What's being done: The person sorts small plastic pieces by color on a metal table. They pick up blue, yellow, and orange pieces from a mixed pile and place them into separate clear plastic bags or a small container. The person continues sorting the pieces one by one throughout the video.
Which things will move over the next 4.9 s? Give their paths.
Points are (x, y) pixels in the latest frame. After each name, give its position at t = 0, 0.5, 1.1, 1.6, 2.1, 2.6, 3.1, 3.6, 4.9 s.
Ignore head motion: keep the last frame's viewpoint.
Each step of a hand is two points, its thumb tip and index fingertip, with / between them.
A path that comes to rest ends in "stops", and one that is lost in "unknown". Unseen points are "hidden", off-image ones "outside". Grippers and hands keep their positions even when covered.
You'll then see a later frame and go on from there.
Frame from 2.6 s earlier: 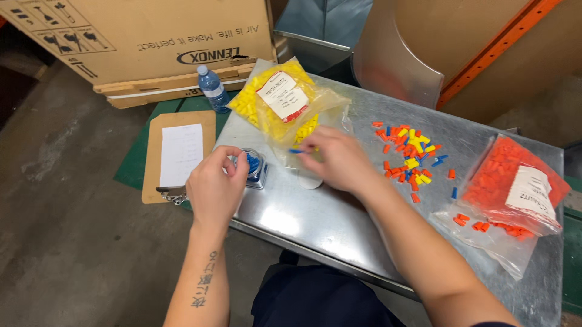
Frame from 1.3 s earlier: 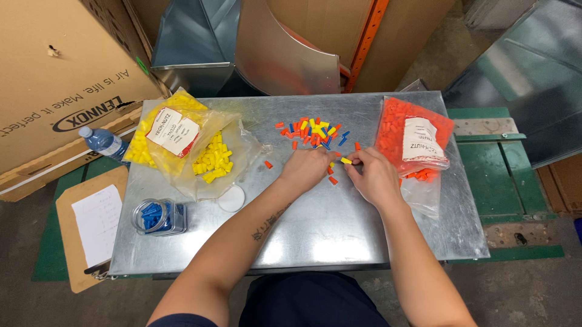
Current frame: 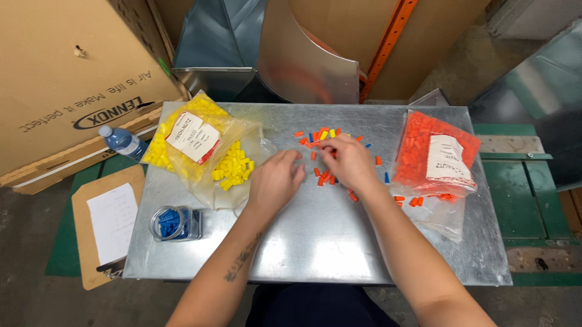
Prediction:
yellow plastic piece: hidden hidden (348, 144) (261, 166) hidden hidden hidden hidden hidden
yellow plastic piece: hidden (326, 135) (287, 155) (248, 176) hidden hidden hidden hidden hidden
yellow plastic piece: hidden hidden hidden (368, 161) (372, 166) (375, 171) (326, 166) hidden hidden
yellow plastic piece: hidden hidden hidden hidden hidden (334, 140) (262, 169) hidden hidden
yellow plastic piece: hidden hidden hidden hidden hidden hidden (340, 138) (340, 138) (269, 157)
yellow plastic piece: hidden hidden hidden (347, 134) (347, 134) (347, 134) (347, 134) (347, 134) (332, 140)
left hand: (301, 166)/(299, 160) (326, 141)/(327, 132) (320, 147)/(316, 139) (249, 181)/(245, 173) (319, 150)/(322, 144) (327, 141)/(330, 136) (257, 177)/(259, 172) (283, 205)/(281, 198) (270, 168)/(266, 163)
right hand: (322, 155)/(316, 147) (346, 153)/(346, 144) (346, 154)/(351, 147) (265, 172)/(266, 166) (363, 165)/(359, 158) (373, 179)/(374, 172) (327, 169)/(329, 161) (258, 175)/(255, 165) (336, 146)/(334, 139)

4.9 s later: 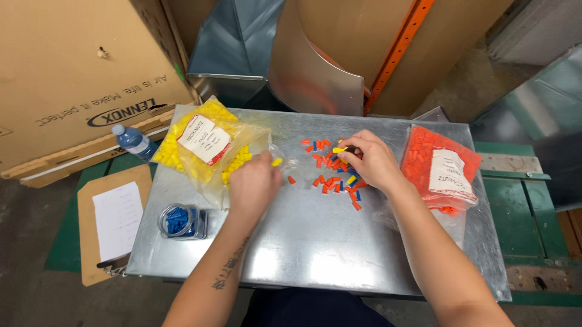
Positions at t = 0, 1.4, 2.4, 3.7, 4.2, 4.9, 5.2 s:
orange plastic piece: hidden hidden hidden hidden (349, 203) (391, 216) (441, 234)
left hand: (277, 173)/(273, 168) (329, 187)/(327, 181) (341, 164)/(339, 155) (287, 209)/(290, 189) (298, 188)/(294, 177) (397, 221)/(396, 211) (419, 220)/(420, 216)
right hand: (341, 155)/(341, 149) (353, 177)/(351, 174) (359, 188)/(360, 180) (338, 195)/(340, 186) (344, 208)/(348, 203) (385, 233)/(393, 233) (438, 238)/(445, 239)

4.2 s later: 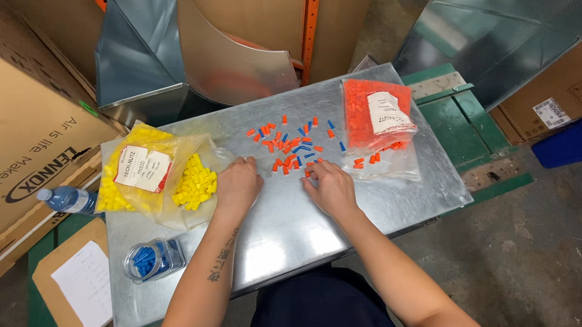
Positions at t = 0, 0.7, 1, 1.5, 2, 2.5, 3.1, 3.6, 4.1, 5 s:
orange plastic piece: (308, 174) (349, 170) (395, 169) hidden hidden hidden hidden hidden hidden hidden
orange plastic piece: hidden hidden (326, 162) (326, 162) (338, 162) (350, 162) hidden hidden hidden hidden
orange plastic piece: hidden hidden hidden hidden hidden hidden hidden (307, 166) (321, 175) hidden
left hand: (257, 179)/(249, 170) (354, 172)/(350, 164) (375, 164)/(374, 160) (330, 176)/(325, 170) (325, 178)/(320, 168) (330, 185)/(326, 183) (349, 171)/(349, 162) (272, 178)/(266, 174) (282, 168)/(273, 168) (333, 186)/(327, 176)
right hand: (306, 180)/(308, 174) (349, 187)/(356, 185) (395, 173)/(400, 172) (381, 166)/(385, 164) (325, 159)/(326, 156) (355, 168)/(355, 162) (382, 178)/(380, 170) (313, 167)/(312, 160) (324, 182)/(323, 174) (375, 168)/(374, 160)

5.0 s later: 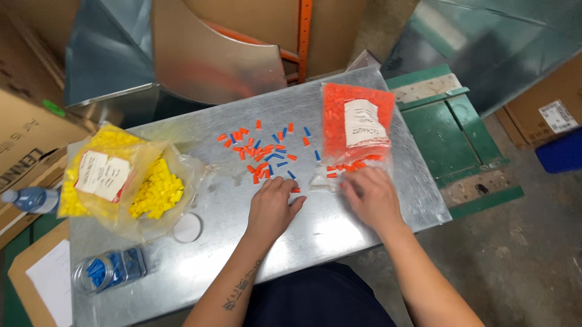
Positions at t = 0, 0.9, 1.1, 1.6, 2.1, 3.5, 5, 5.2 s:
orange plastic piece: hidden (253, 179) (251, 178) (289, 200) (327, 167) hidden hidden hidden
left hand: (301, 198)/(295, 188) (262, 184)/(253, 181) (253, 184)/(246, 183) (280, 206)/(279, 205) (246, 177)/(244, 169) (260, 173)/(253, 169) (337, 186)/(331, 183) (341, 173)/(336, 171)
right hand: (345, 182)/(344, 174) (344, 176)/(348, 167) (318, 188)/(316, 181) (286, 204)/(285, 196) (325, 173)/(333, 163) (301, 166)/(301, 162) (360, 176)/(362, 166) (364, 185)/(366, 176)

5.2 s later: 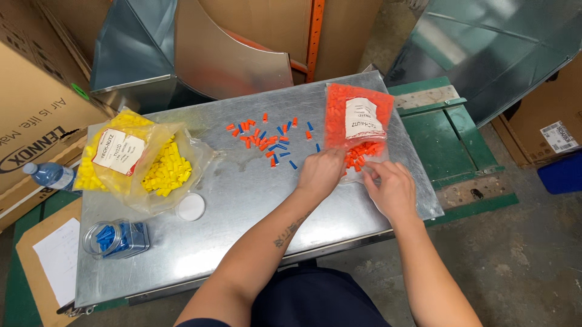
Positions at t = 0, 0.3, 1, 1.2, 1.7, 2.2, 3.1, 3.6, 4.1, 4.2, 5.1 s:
orange plastic piece: (308, 134) (308, 134) (304, 135) (293, 150) hidden hidden hidden hidden hidden hidden hidden
orange plastic piece: (273, 162) (273, 162) (267, 163) (279, 166) (313, 173) hidden hidden hidden hidden hidden hidden
orange plastic piece: hidden hidden hidden hidden hidden hidden (269, 155) (338, 162) hidden hidden hidden
left hand: (343, 165)/(339, 163) (330, 175)/(326, 169) (274, 169)/(263, 167) (276, 166)/(266, 163) (308, 179)/(305, 175) (316, 171)/(313, 167) (246, 161)/(237, 153) (252, 161)/(245, 157) (252, 162)/(246, 163) (253, 167)/(249, 166) (267, 159)/(262, 152)
right hand: (364, 175)/(366, 167) (354, 187)/(353, 182) (305, 138)/(311, 135) (298, 154)/(302, 150) (357, 165)/(363, 163) (344, 200)/(346, 189) (274, 159)/(273, 154) (339, 173)/(341, 166) (333, 190)/(331, 185) (330, 193)/(329, 189) (347, 181)/(345, 174)

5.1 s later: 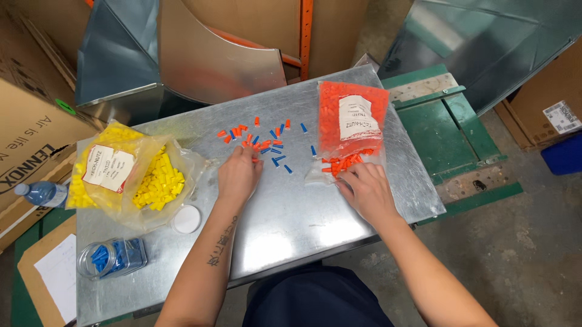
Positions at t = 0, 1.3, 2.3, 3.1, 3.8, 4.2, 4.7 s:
orange plastic piece: hidden hidden (248, 149) (256, 177) (339, 169) hidden hidden
orange plastic piece: hidden hidden hidden hidden (288, 191) (307, 199) hidden
left hand: (260, 166)/(254, 158) (306, 192)/(304, 192) (254, 152)/(249, 146) (263, 182)/(260, 178) (288, 193)/(294, 186) (307, 202)/(307, 201) (246, 145)/(241, 143)
right hand: (342, 184)/(340, 177) (322, 202)/(320, 191) (336, 185)/(336, 181) (279, 194)/(273, 187) (341, 177)/(339, 168) (308, 202)/(304, 196) (332, 179)/(333, 172)

